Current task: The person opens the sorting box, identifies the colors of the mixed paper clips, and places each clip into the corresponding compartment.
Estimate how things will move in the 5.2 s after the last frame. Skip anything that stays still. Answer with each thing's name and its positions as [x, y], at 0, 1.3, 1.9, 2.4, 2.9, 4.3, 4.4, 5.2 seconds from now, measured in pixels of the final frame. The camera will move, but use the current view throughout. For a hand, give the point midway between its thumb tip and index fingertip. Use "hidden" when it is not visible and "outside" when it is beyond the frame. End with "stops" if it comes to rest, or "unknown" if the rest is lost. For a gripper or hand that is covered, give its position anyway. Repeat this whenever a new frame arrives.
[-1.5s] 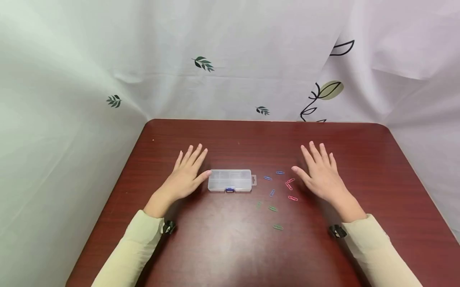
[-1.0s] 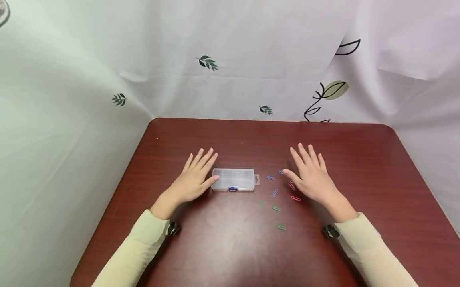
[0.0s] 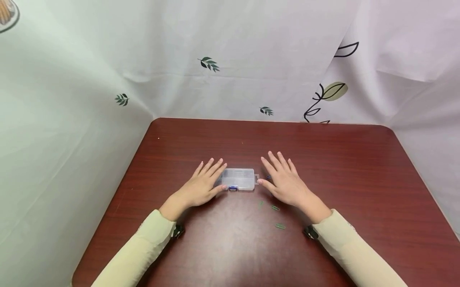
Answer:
right hand: [258, 171] [232, 190] [235, 185] [236, 184] [239, 179] [240, 173] [240, 171] [245, 156]

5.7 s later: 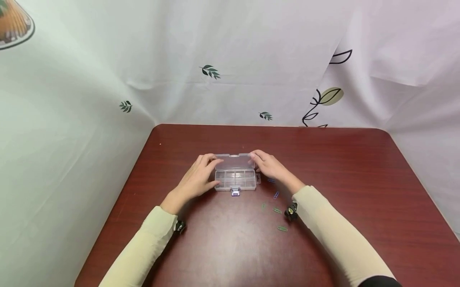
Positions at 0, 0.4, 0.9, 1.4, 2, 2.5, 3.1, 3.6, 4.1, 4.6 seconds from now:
right hand: [247, 156] [247, 155] [249, 155] [262, 152] [279, 156] [288, 165] [295, 178] [296, 183] stops

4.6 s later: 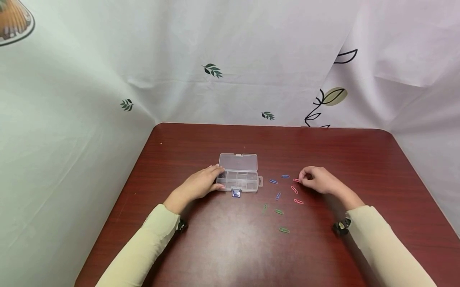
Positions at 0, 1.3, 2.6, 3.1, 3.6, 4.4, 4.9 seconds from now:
red paper clip: [296, 180] [265, 179] [251, 186] stops
right hand: [300, 183] [266, 180] [252, 181] [267, 178] [283, 179] [295, 189] [295, 191]

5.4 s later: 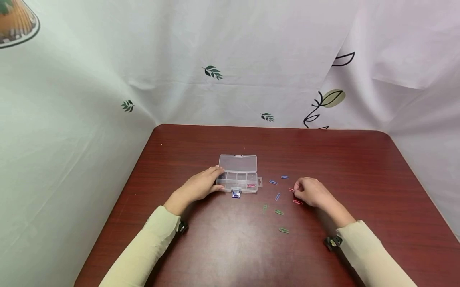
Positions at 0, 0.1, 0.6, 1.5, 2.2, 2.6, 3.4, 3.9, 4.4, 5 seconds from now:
red paper clip: [292, 190] [292, 188] [283, 182] [263, 179] [252, 183] [251, 188] stops
right hand: [296, 194] [295, 192] [284, 183] [263, 182] [251, 183] [253, 182] [275, 182] [284, 185] [293, 196] [297, 204]

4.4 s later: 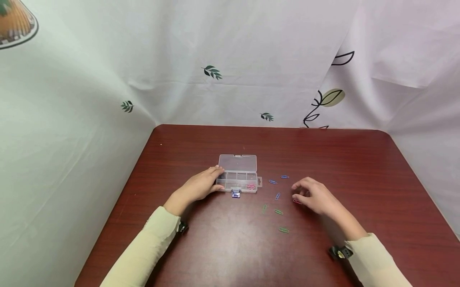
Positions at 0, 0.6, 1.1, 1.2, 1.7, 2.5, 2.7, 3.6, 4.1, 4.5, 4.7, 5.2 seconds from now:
red paper clip: [297, 203] [297, 203] [296, 202] [296, 202] [296, 198] [282, 187] [276, 184] [260, 182] [254, 182] stops
right hand: [293, 195] [297, 204] [298, 205] [299, 206] [299, 201] [284, 189] [278, 187] [259, 184] [253, 183] [253, 182] [257, 180] [274, 176]

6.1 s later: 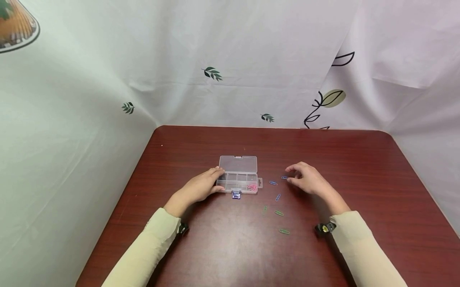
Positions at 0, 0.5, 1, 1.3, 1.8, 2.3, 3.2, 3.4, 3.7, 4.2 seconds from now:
blue paper clip: [285, 178] [285, 178] [284, 178] [284, 177] [282, 175] [275, 174] [257, 176] [254, 176] [249, 178] [242, 180]
right hand: [286, 177] [285, 178] [286, 179] [286, 178] [283, 175] [276, 175] [257, 178] [253, 178] [248, 179] [240, 180]

